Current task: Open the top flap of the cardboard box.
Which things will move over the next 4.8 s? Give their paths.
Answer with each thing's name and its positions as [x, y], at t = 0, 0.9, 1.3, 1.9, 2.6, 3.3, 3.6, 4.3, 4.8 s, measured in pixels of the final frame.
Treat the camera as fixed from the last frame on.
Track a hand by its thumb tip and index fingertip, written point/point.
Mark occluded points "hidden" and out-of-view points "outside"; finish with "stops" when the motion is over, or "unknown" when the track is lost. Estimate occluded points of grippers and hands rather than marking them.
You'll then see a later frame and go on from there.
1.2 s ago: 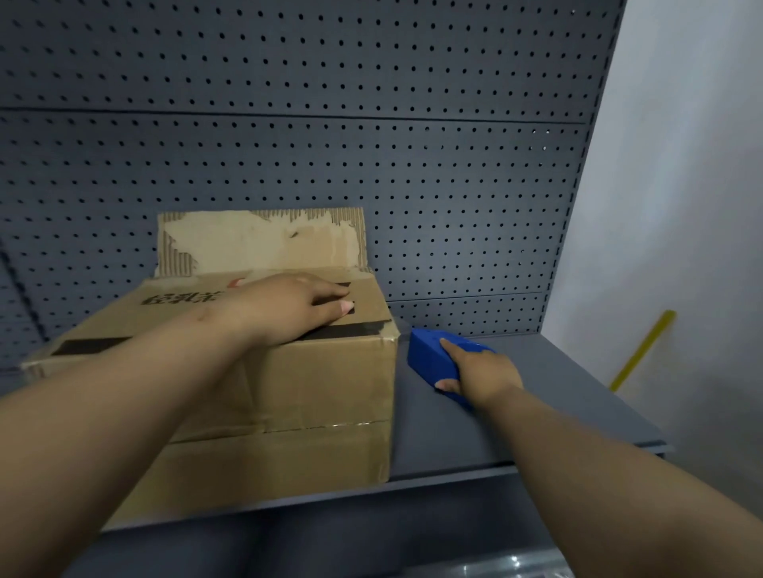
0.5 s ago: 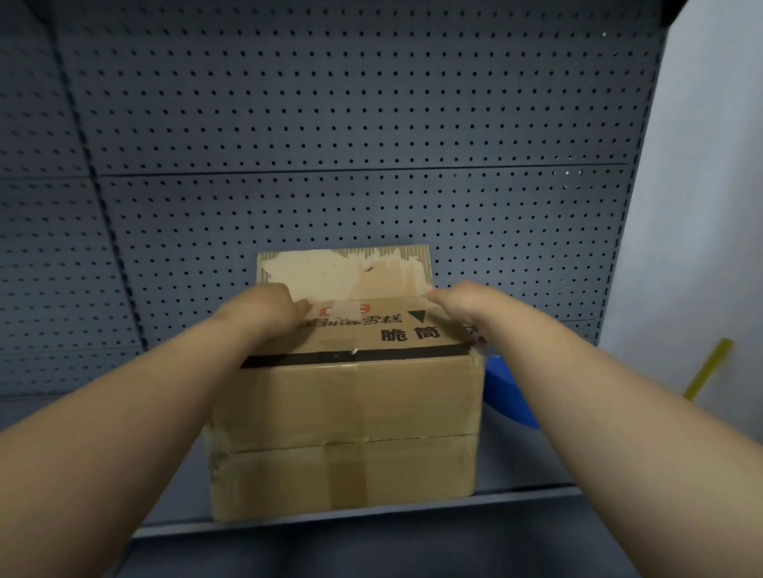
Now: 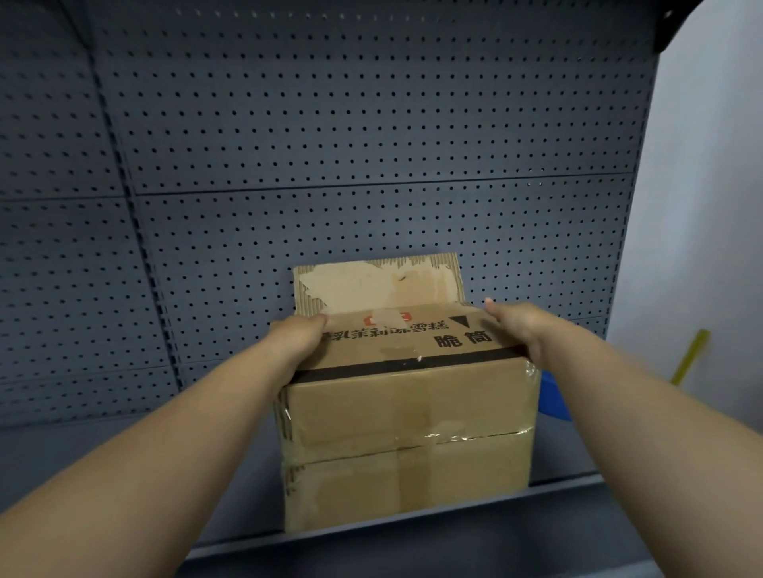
brown cardboard box: [405, 399] [404, 388] [365, 339] [334, 392] [328, 403] [326, 401] [330, 400] [340, 398] [341, 412]
left hand: [325, 311]/[312, 323] [320, 319]/[309, 326] [282, 285]/[264, 304] [261, 371]/[205, 352] [117, 241]/[134, 242] [255, 295]/[243, 293] [256, 301]/[242, 301] [258, 306]/[242, 315] [266, 314]/[233, 295]
right hand: [481, 299]/[482, 327] [462, 300]/[472, 335] [438, 277]/[449, 281] [417, 391]/[446, 347] [425, 225]/[412, 206] [346, 299]/[343, 293] [396, 276]/[422, 275] [415, 292]/[416, 293] [389, 295]/[397, 301]

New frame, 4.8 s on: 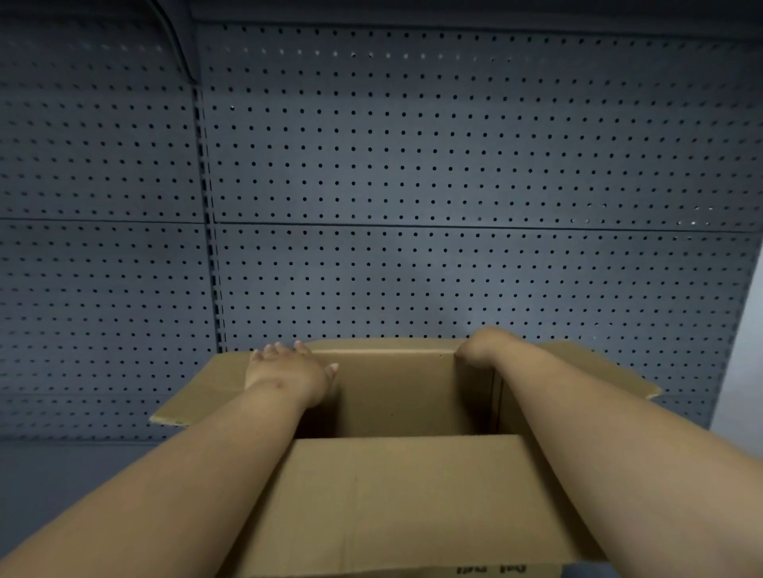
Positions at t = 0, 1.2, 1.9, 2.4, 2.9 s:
brown cardboard box: [405, 489] [407, 476] [412, 557] [409, 524] [402, 494]
left hand: [330, 361]/[296, 334] [333, 325]/[309, 288] [345, 375]/[334, 308] [352, 432]/[366, 360] [349, 456]/[346, 373]
right hand: [462, 350]/[469, 357] [484, 326]/[500, 310] [410, 537]/[422, 360] [450, 359]/[461, 274] [422, 413]/[438, 337]

